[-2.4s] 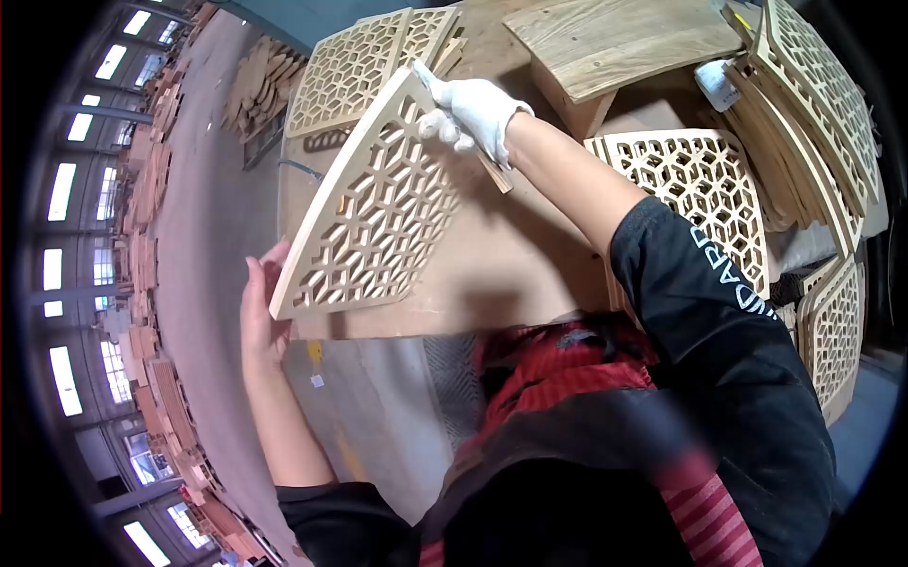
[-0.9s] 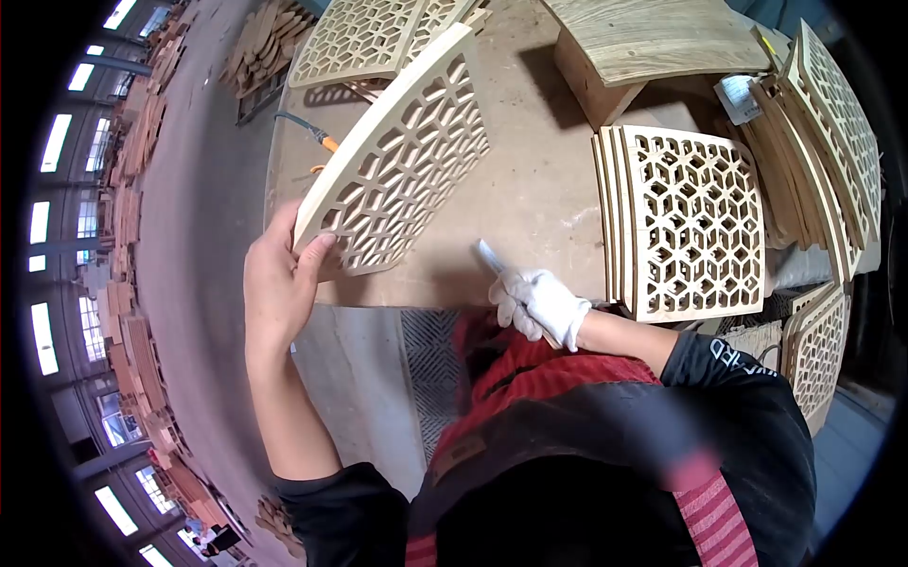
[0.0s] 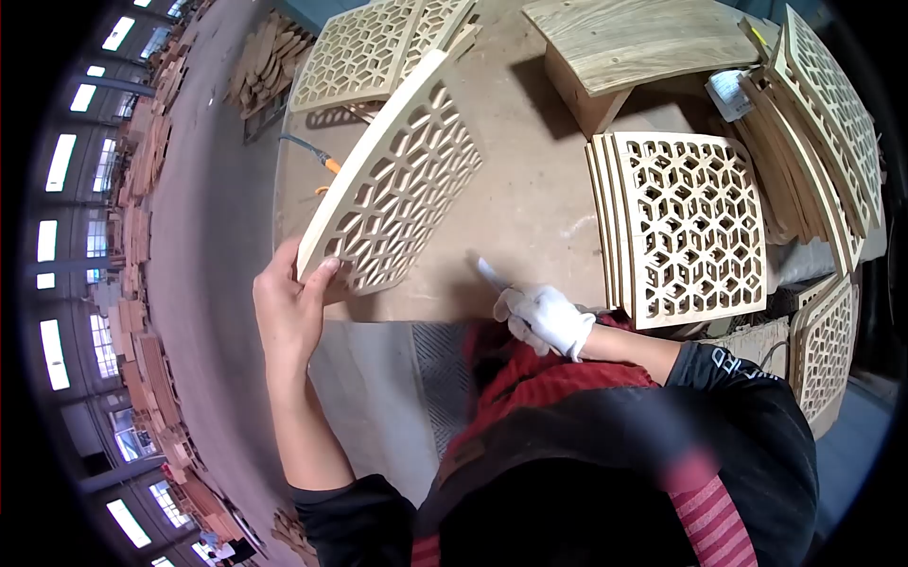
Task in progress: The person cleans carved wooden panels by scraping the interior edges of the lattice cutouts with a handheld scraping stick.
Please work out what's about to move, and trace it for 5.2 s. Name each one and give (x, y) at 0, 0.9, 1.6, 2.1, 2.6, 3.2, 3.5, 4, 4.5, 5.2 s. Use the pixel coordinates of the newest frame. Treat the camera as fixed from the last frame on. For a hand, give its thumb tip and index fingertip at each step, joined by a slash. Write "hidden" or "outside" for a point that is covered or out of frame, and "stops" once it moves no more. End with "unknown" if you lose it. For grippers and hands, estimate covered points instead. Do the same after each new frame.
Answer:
carved wooden lattice panel: (397, 181) (355, 188) (382, 209) (431, 230) (473, 252) (479, 250) (480, 246) (472, 241) (397, 265) (425, 230)
sandpaper-wrapped scraping stick: (511, 295) (536, 179) (541, 178) (552, 174) (558, 145) (568, 126) (569, 125) (568, 121) (519, 175) (541, 186)
left hand: (327, 260)/(319, 244) (336, 334)/(316, 317) (362, 337)/(345, 324) (346, 327)/(353, 321) (370, 328)/(393, 319) (367, 345)/(391, 338) (373, 347)/(397, 339) (395, 364)/(364, 323) (273, 322)/(278, 314) (383, 274)/(332, 222)
right hand: (507, 294)/(504, 319) (533, 152)/(511, 166) (533, 159)/(520, 168) (544, 155)/(536, 178) (555, 153)/(547, 168) (566, 126)/(538, 138) (568, 124)/(558, 141) (565, 119)/(545, 128) (507, 140)/(487, 164) (536, 154)/(513, 172)

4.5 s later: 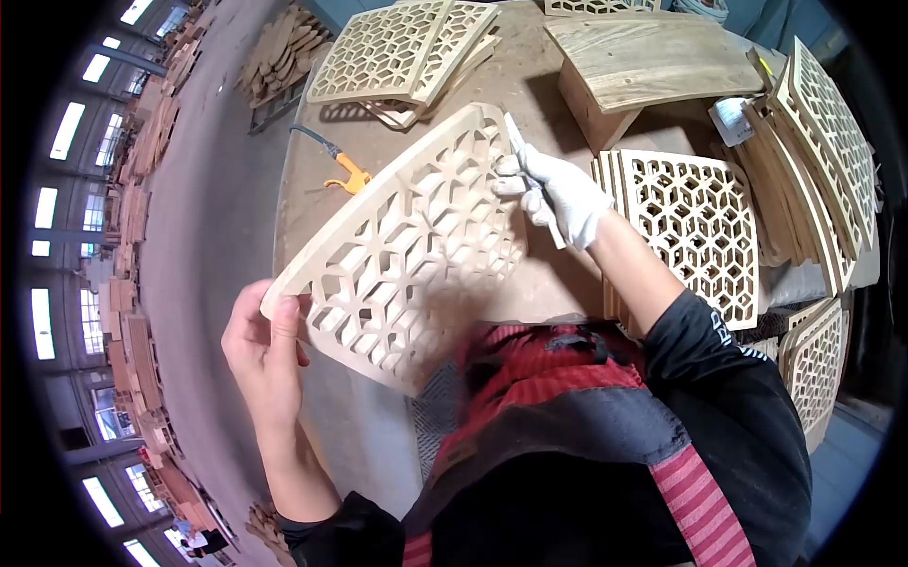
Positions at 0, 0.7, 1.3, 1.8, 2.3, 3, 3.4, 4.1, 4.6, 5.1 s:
carved wooden lattice panel: (414, 252) (444, 221) (438, 236) (438, 226) (446, 217) (447, 212) (449, 213) (449, 222) (452, 220) (443, 221)
sandpaper-wrapped scraping stick: (532, 180) (551, 193) (521, 192) (495, 199) (502, 203) (481, 192) (490, 194) (491, 204) (509, 200) (525, 185)
left hand: (288, 295)/(292, 289) (409, 254)/(362, 200) (388, 208)/(362, 155) (425, 143)/(425, 122) (438, 142)/(443, 119) (438, 144)/(444, 112) (442, 149)/(447, 116) (445, 156)/(452, 121) (447, 156)/(452, 120) (432, 153)/(435, 114)
right hand: (524, 146)/(503, 168) (549, 162)/(525, 178) (521, 189)/(506, 205) (500, 212)/(508, 212) (509, 206)/(506, 206) (481, 201)/(480, 201) (498, 208)/(492, 204) (500, 214)/(490, 209) (519, 211)/(515, 209) (531, 195)/(526, 192)

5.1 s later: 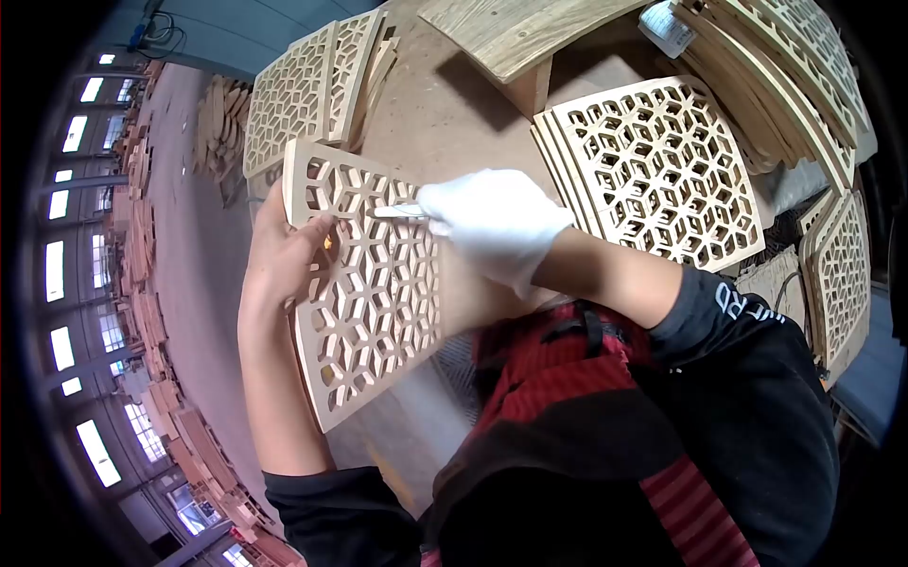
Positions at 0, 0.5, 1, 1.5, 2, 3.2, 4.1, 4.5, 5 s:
carved wooden lattice panel: (366, 275) (364, 281) (365, 286) (365, 296) (369, 298) (377, 303) (313, 213) (326, 255) (330, 285)
sandpaper-wrapped scraping stick: (426, 211) (403, 232) (390, 234) (398, 247) (408, 245) (413, 245) (516, 188) (513, 201) (506, 233)
left hand: (327, 218)/(319, 174) (332, 224)/(325, 180) (333, 227)/(327, 181) (331, 241)/(324, 197) (338, 243)/(332, 200) (345, 249)/(337, 208) (242, 283)/(205, 247) (237, 271)/(222, 248) (249, 268)/(239, 249)
right hand: (433, 220)/(432, 216) (409, 256)/(400, 245) (404, 241)/(392, 239) (411, 264)/(406, 257) (410, 255)/(417, 250) (421, 255)/(420, 244) (518, 193)/(523, 198) (518, 208)/(522, 214) (509, 238)/(510, 242)

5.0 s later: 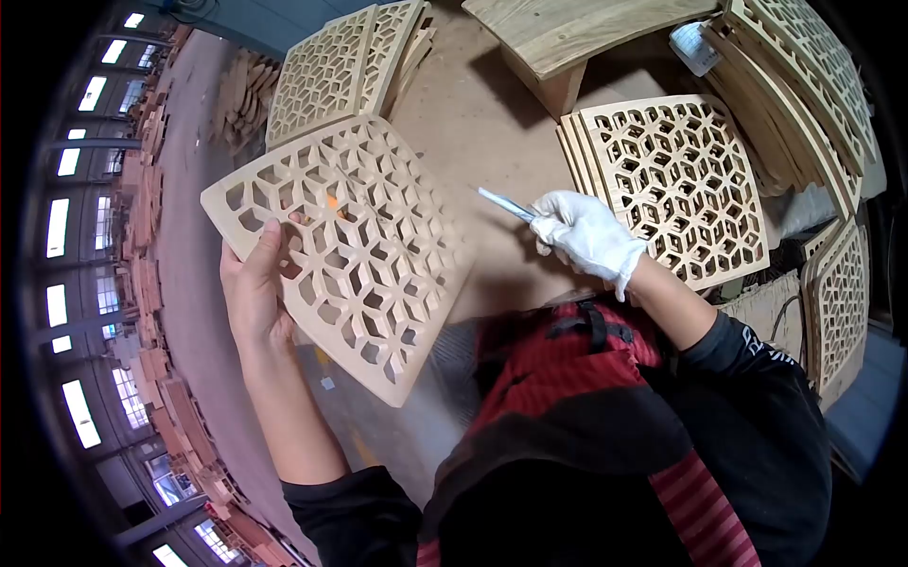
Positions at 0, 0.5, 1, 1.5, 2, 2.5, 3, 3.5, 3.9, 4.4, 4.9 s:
carved wooden lattice panel: (355, 248) (365, 236) (375, 233) (380, 234) (381, 221) (402, 238) (391, 230) (397, 224) (396, 213) (404, 215) (412, 221)
sandpaper-wrapped scraping stick: (532, 218) (517, 238) (470, 232) (450, 225) (448, 219) (506, 243) (510, 231) (480, 204) (471, 198) (454, 197) (440, 185)
left hand: (276, 220)/(266, 202) (296, 256)/(268, 218) (321, 260)/(293, 216) (335, 244)/(314, 204) (329, 234)/(307, 193) (334, 242)/(311, 195) (339, 179)/(341, 143) (363, 164)/(370, 131) (371, 159)/(378, 126) (369, 160)/(379, 124) (364, 164)/(377, 132)
right hand: (534, 223)/(534, 228) (522, 249)/(523, 252) (472, 243)/(483, 238) (485, 272)/(457, 242) (492, 265)/(469, 234) (539, 270)/(533, 257) (512, 236)/(523, 244) (486, 210)/(494, 215) (484, 205)/(482, 211) (466, 206)/(464, 209) (444, 211)/(440, 207)

